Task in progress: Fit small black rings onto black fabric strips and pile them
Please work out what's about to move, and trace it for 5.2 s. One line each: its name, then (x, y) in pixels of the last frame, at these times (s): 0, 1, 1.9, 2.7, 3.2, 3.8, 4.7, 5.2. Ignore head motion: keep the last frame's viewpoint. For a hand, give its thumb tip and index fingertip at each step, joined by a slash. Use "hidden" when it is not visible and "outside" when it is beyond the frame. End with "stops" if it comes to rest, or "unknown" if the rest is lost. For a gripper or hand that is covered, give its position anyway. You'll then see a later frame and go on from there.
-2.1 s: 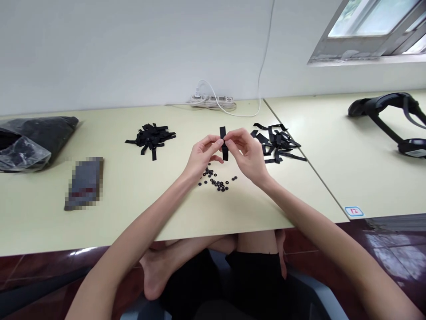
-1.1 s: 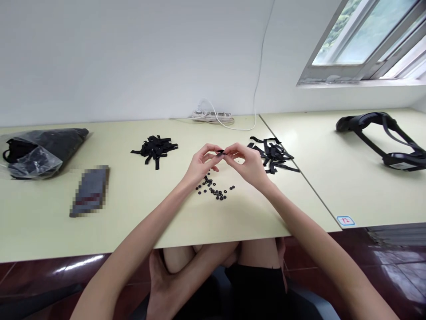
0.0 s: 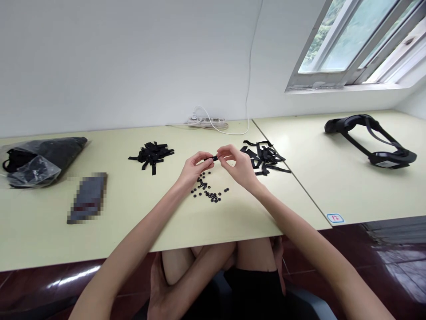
black fabric strip: (215, 158) (198, 147) (166, 150) hidden hidden hidden hidden hidden
black fabric strip: hidden hidden (244, 150) (206, 164) (212, 164) (201, 157) (206, 159) (207, 163)
small black ring: hidden hidden hidden hidden hidden hidden (211, 188) (213, 161)
left hand: (216, 159)/(212, 158) (196, 148)/(192, 148) (166, 150)/(172, 149) (206, 157)/(204, 164) (208, 163)/(211, 165) (204, 156)/(202, 161) (207, 161)/(210, 159) (211, 165)/(211, 156)
right hand: (219, 158)/(218, 157) (219, 156)/(217, 160) (241, 150)/(240, 153) (208, 164)/(209, 161) (214, 160)/(215, 159) (214, 189)/(212, 191) (213, 189)/(212, 191) (213, 164)/(215, 162)

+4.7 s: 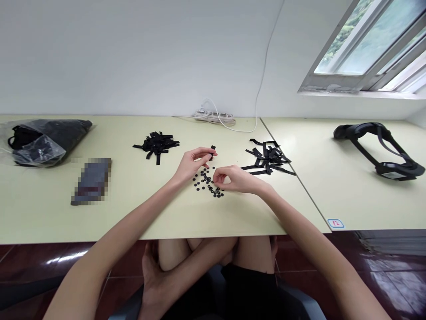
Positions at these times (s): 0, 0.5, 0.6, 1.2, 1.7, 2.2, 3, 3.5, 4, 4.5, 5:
black fabric strip: (212, 153) (213, 157) (214, 158) (219, 156) (220, 156) (220, 156) (222, 163) (214, 155) (204, 146) (207, 149) (217, 156)
small black ring: (214, 182) (220, 156) (222, 153) hidden hidden hidden hidden hidden hidden hidden hidden
small black ring: hidden hidden hidden hidden hidden hidden hidden hidden hidden (208, 179) (221, 156)
left hand: (214, 155)/(216, 154) (217, 160)/(218, 151) (218, 161)/(219, 151) (222, 165)/(225, 150) (222, 166)/(226, 150) (223, 166)/(226, 150) (220, 162)/(220, 162) (212, 157)/(212, 157) (207, 150)/(201, 153) (209, 153)/(203, 155) (216, 158)/(214, 158)
right hand: (217, 183)/(216, 186) (220, 159)/(221, 157) (220, 158)/(222, 154) (219, 159)/(220, 159) (217, 161)/(224, 157) (218, 159)/(220, 159) (224, 159)/(223, 166) (216, 178)/(216, 181) (209, 181)/(207, 182) (210, 180)/(211, 183) (221, 157)/(222, 156)

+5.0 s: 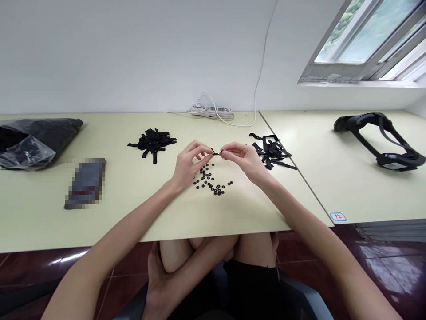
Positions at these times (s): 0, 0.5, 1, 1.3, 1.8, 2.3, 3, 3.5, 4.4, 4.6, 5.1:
black fabric strip: (216, 153) (216, 157) (218, 155) (216, 153) (218, 155) (218, 160) (215, 159) (218, 153) (217, 157) (207, 148) (165, 140)
left hand: (215, 155)/(213, 155) (208, 158)/(217, 161) (217, 158)/(217, 157) (220, 155)/(215, 156) (220, 155)/(217, 157) (220, 156)/(219, 160) (220, 155)/(219, 160) (221, 158)/(220, 161) (222, 159)/(219, 162) (211, 150)/(209, 155) (162, 131)/(164, 130)
right hand: (221, 153)/(221, 152) (217, 158)/(218, 160) (216, 154)/(219, 156) (217, 155)/(218, 157) (216, 156)/(219, 156) (215, 156)/(218, 160) (216, 155)/(219, 154) (222, 146)/(222, 154) (219, 150)/(221, 157) (224, 146)/(222, 155) (222, 154)/(221, 159)

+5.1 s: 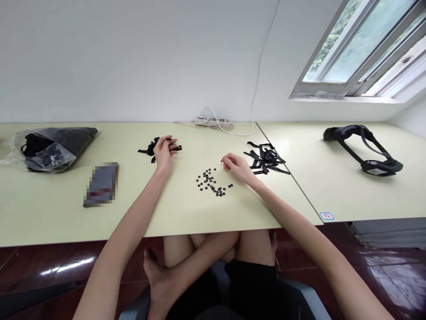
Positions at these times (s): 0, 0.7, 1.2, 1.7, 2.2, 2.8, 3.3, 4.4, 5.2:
left hand: (171, 139)/(172, 138) (165, 141)/(161, 133) (181, 146)/(182, 140) (193, 151)/(198, 148) (198, 154)/(206, 155) (211, 165)/(218, 169) (212, 165)/(218, 171) (212, 166)/(218, 171) (215, 169)/(220, 175)
right hand: (224, 159)/(222, 164) (268, 170)/(265, 167) (268, 176)/(263, 172) (272, 171)/(271, 169) (276, 167)/(277, 170) (276, 166)/(279, 164) (276, 169)/(278, 167) (277, 170)/(277, 169) (274, 177)/(279, 176)

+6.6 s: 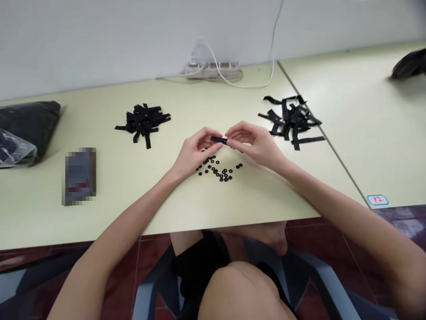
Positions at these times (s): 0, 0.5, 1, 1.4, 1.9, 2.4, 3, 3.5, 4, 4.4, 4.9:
black fabric strip: (219, 140) (220, 146) (215, 140) (220, 143) (222, 143) (228, 145) (225, 141) (223, 147) (224, 146) (225, 147) (228, 149)
small black ring: hidden (231, 179) (230, 177) (226, 151) (226, 146) hidden hidden hidden hidden hidden hidden
left hand: (224, 147)/(222, 141) (224, 139)/(218, 140) (221, 139)/(216, 139) (225, 141)/(221, 143) (230, 143)/(224, 144) (229, 145)/(226, 145) (229, 146)/(227, 145) (227, 145)/(226, 144) (225, 147)/(221, 146) (226, 149)/(223, 149) (224, 148)/(224, 152)
right hand: (224, 145)/(225, 141) (222, 153)/(222, 145) (230, 177)/(232, 181) (227, 152)/(227, 154) (230, 148)/(228, 148) (229, 145)/(225, 144) (228, 144)/(227, 145) (231, 144)/(228, 147) (228, 154)/(229, 155) (223, 168)/(221, 175) (225, 164)/(220, 169)

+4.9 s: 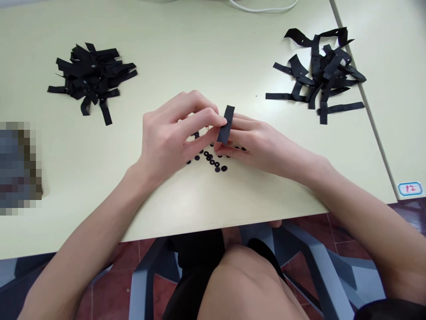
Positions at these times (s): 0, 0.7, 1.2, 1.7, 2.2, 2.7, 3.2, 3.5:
black fabric strip: (226, 124) (224, 122) (219, 115) (223, 116) (231, 100) (234, 114) (233, 122) (227, 124)
small black ring: hidden hidden (231, 112) (224, 118) hidden hidden hidden hidden
left hand: (220, 122)/(220, 128) (221, 122)/(219, 124) (217, 116)/(211, 118) (222, 117)/(216, 124) (227, 117)/(229, 114) (235, 117)/(225, 120) (233, 118)/(225, 122) (227, 117)/(223, 119)
right hand: (221, 147)/(215, 154) (220, 148)/(215, 154) (227, 116)/(228, 118) (223, 120)/(223, 124) (228, 111)/(229, 110) (226, 113)/(229, 106) (229, 114)/(235, 112) (223, 121)/(235, 113)

